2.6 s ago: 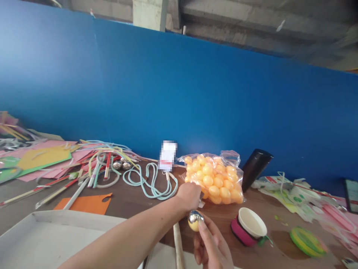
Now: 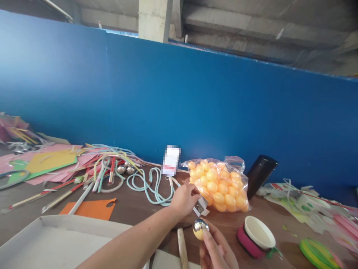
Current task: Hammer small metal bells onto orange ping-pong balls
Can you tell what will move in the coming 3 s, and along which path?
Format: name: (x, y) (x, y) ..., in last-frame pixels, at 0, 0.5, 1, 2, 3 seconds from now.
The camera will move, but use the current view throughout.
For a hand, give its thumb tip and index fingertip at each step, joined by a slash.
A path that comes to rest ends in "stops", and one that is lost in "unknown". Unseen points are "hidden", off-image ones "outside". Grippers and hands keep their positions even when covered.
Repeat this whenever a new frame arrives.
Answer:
orange ping-pong ball with metal studs: (201, 229) (194, 225) stops
left hand: (199, 195)/(200, 195) (185, 216)/(187, 223) (185, 217)/(189, 222) (188, 222)/(188, 225) (189, 225)/(186, 228)
right hand: (202, 227)/(199, 221) (198, 228)/(199, 215) (194, 228)/(195, 216) (194, 226)/(190, 218) (194, 227)/(196, 217)

